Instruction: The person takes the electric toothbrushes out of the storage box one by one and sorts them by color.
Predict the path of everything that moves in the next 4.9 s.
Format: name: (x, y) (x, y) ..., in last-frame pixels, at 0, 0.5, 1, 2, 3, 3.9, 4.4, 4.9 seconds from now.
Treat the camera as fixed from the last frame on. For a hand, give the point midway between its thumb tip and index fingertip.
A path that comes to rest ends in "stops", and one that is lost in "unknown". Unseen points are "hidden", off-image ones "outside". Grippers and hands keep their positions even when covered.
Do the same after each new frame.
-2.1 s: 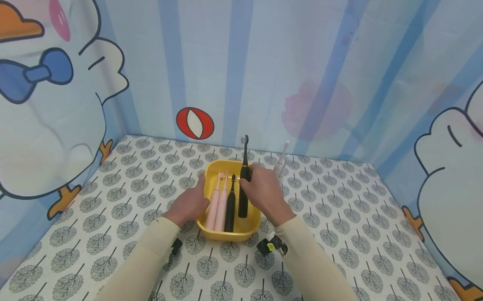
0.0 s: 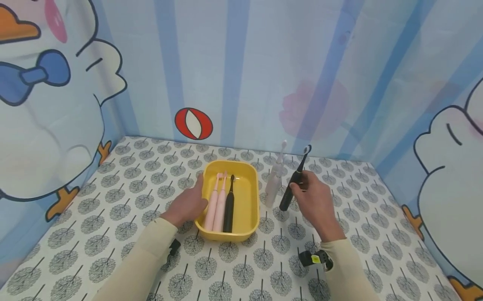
right hand: (291, 177) (289, 173) (290, 169) (288, 167) (288, 170) (293, 173) (289, 173) (271, 176)

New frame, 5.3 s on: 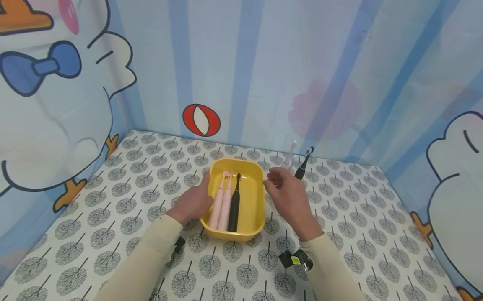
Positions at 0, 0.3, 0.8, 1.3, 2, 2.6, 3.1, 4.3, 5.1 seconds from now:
right hand: (264, 175) (259, 173) (249, 176) (245, 188) (241, 193) (236, 195) (233, 197) stops

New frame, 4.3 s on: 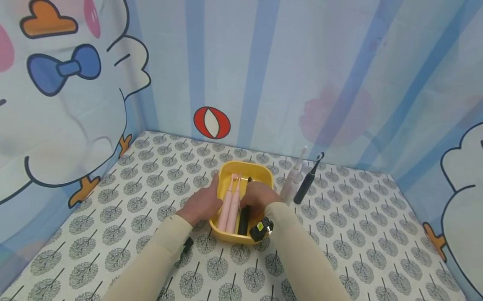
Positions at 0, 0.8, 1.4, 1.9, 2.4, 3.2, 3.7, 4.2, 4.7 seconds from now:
black electric toothbrush: (245, 209) (247, 208) (248, 203) (249, 197) (251, 191) (261, 185) (272, 186) (290, 189) (307, 192)
right hand: (243, 202) (244, 202) (248, 196) (249, 192) (252, 186) (260, 179) (269, 182) (288, 184) (303, 187)

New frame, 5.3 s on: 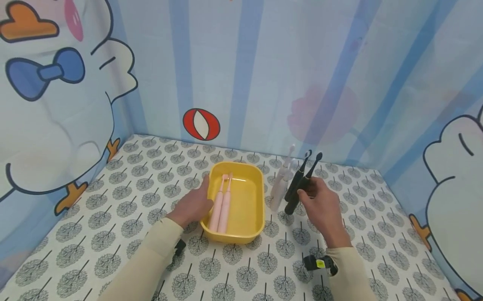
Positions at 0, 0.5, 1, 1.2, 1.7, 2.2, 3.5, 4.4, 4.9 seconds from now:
right hand: (297, 183) (294, 183) (292, 185) (292, 185) (292, 187) (294, 186) (278, 179) (247, 184) (237, 190)

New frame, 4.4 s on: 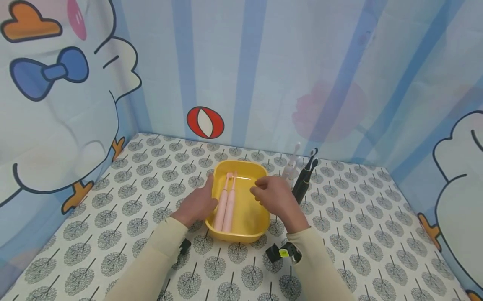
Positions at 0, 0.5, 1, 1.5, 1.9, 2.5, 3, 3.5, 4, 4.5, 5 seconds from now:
pink electric toothbrush: (229, 206) (229, 206) (229, 206) (229, 206) (229, 206) (230, 207) (233, 206) (239, 207) stops
right hand: (252, 183) (242, 189) (238, 194) (237, 195) (234, 196) (232, 199) (234, 200) (238, 199) stops

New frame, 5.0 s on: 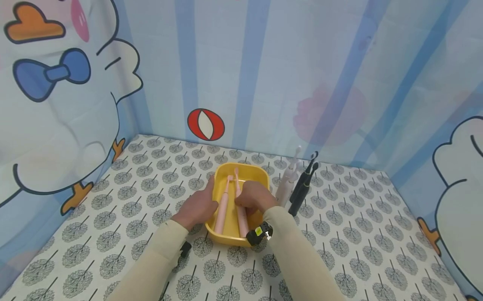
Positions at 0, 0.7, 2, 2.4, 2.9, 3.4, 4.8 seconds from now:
pink electric toothbrush: (241, 207) (242, 194) (270, 186) (295, 187) (319, 189) (324, 187) (319, 184)
right hand: (239, 199) (243, 189) (267, 182) (290, 184) (314, 185) (320, 182) (312, 181)

